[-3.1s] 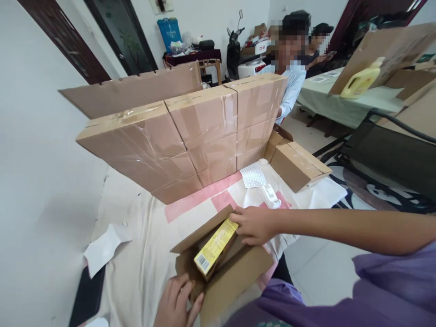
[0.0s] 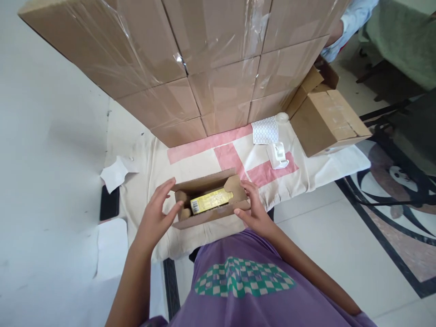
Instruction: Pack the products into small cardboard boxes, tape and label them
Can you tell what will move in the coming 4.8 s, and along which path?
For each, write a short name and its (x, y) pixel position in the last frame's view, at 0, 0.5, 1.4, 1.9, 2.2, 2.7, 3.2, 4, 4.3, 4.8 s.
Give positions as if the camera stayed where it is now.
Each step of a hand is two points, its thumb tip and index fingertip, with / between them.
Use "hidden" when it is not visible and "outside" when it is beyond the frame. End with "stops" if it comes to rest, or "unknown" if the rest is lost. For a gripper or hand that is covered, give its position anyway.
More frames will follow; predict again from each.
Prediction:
small cardboard box: (210, 200) (214, 201) (214, 163) (214, 163) (214, 163) (214, 163) (212, 161) stops
strip of clear tape: hidden hidden hidden (291, 171) (291, 175) (249, 209) (220, 159) stops
left hand: (184, 203)/(179, 182) (217, 219)/(216, 196) (291, 165)/(283, 141) (286, 164)/(280, 142) (290, 180)/(285, 171) (247, 205)/(249, 204) (218, 165)/(217, 164) (216, 155)/(214, 142) (214, 154)/(214, 144) (194, 153)/(198, 153)
right hand: (235, 209)/(240, 185) (272, 174)/(275, 160) (281, 154)/(287, 162) (292, 170)/(291, 177) (299, 175)/(295, 180) (254, 177)/(267, 165) (226, 163)/(224, 148) (226, 162)/(222, 147) (225, 162)/(221, 147) (262, 135)/(277, 123)

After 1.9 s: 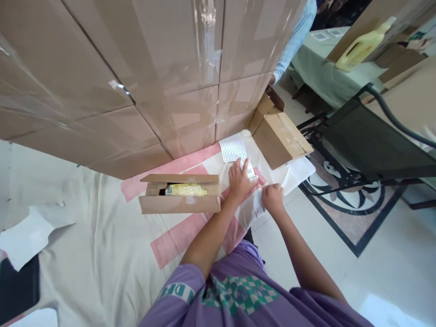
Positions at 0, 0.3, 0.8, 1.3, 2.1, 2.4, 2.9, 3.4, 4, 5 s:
white label sheet: (233, 150) (233, 150) (233, 150) (233, 150) (233, 150) (233, 150) (230, 148) (224, 175) (255, 203) (243, 200)
strip of clear tape: (261, 184) (263, 195) (231, 275) (190, 197) (187, 188) (186, 192) stops
left hand: (256, 177)/(248, 157) (263, 198)/(257, 188) (229, 253)/(231, 254) (188, 201)/(188, 198) (184, 185)/(181, 168) (182, 182)/(180, 171) (155, 197)/(160, 195) (224, 209)/(220, 201) (246, 213)/(252, 199) (250, 216)/(255, 219)
right hand: (262, 183)/(262, 190) (269, 191)/(266, 196) (229, 206)/(240, 188) (198, 193)/(193, 175) (197, 192)/(190, 175) (196, 193)/(190, 176) (231, 151)/(242, 138) (240, 167)/(247, 142) (263, 217)/(264, 198) (259, 213)/(260, 199)

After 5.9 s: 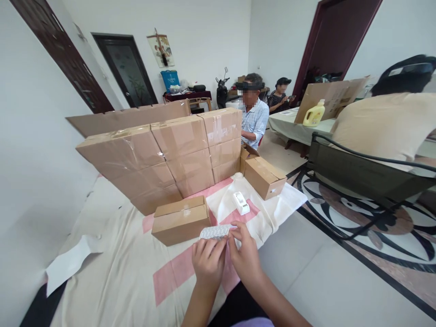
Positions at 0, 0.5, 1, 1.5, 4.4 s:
small cardboard box: (181, 221) (181, 221) (181, 221) (181, 214) (255, 176)
white label sheet: (217, 232) (220, 194) (219, 188) stops
small white label sticker: hidden (204, 236) (204, 225) (207, 222) hidden
left hand: (222, 241)/(227, 239) (200, 238)/(203, 239) (204, 229)/(207, 228) (171, 208)/(174, 202) (142, 198)/(135, 196)
right hand: (230, 234)/(228, 226) (232, 187)/(230, 186) (205, 225)/(203, 226) (208, 222)/(207, 224) unknown

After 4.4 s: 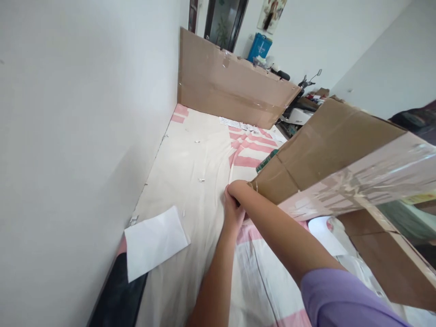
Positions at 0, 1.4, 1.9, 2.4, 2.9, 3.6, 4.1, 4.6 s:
green canister: (266, 162) (266, 162) (228, 157) (175, 151) (174, 160) (159, 181) (171, 196) (170, 187)
small cardboard box: hidden hidden hidden (232, 155) (232, 155) (207, 141) outside outside
left hand: (249, 200)/(231, 184) (236, 197)/(234, 190) (234, 195)/(233, 191) (198, 185)/(178, 179) (184, 182)/(151, 187) (191, 188)/(180, 179) (215, 194)/(208, 178) (195, 197)/(196, 183)

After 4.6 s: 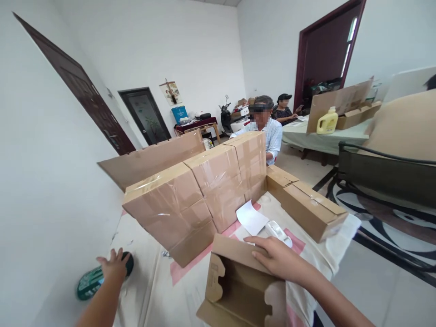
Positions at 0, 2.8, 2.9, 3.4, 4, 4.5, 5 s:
green canister: (104, 276) (226, 230) (244, 235) (252, 252) (262, 274) (258, 273) (248, 284)
small cardboard box: (244, 286) (266, 257) (277, 274) (255, 255) (261, 275) (255, 279) (240, 289)
left hand: (126, 269)/(130, 256) (225, 241)/(195, 221) (257, 247)/(223, 221) (231, 289)/(237, 293) outside (268, 265)/(264, 248) (247, 287)/(252, 271)
right hand: (253, 251)/(243, 240) (268, 261)/(260, 208) (261, 261)/(253, 209) (254, 270)/(229, 234) (273, 260)/(279, 261) (271, 266)/(272, 257) (258, 273)/(258, 266)

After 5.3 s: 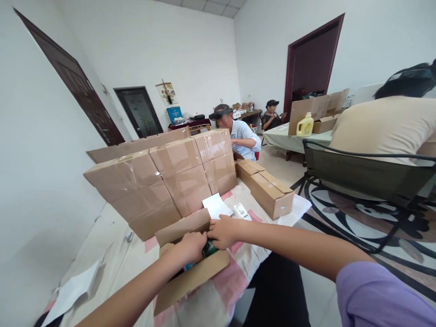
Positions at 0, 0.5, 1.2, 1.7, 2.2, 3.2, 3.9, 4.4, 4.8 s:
green canister: (202, 253) (213, 250) (214, 258) (194, 267) (178, 234) stops
small cardboard box: (191, 260) (199, 246) (198, 247) (191, 269) (189, 269) (185, 237) (174, 232) stops
left hand: (199, 257)/(206, 244) (209, 260)/(223, 236) (204, 262)/(218, 242) (198, 271)/(209, 247) (172, 259)/(181, 254) (187, 243)/(184, 234) (248, 227)/(239, 203) (248, 221)/(238, 201) (244, 221)/(244, 203)
right hand: (211, 245)/(212, 240) (223, 252)/(231, 243) (222, 255)/(224, 247) (218, 252)/(210, 247) (217, 264)/(210, 230) (248, 204)/(244, 207) (246, 209)/(244, 215) (246, 224)/(252, 226) (248, 220)/(253, 226)

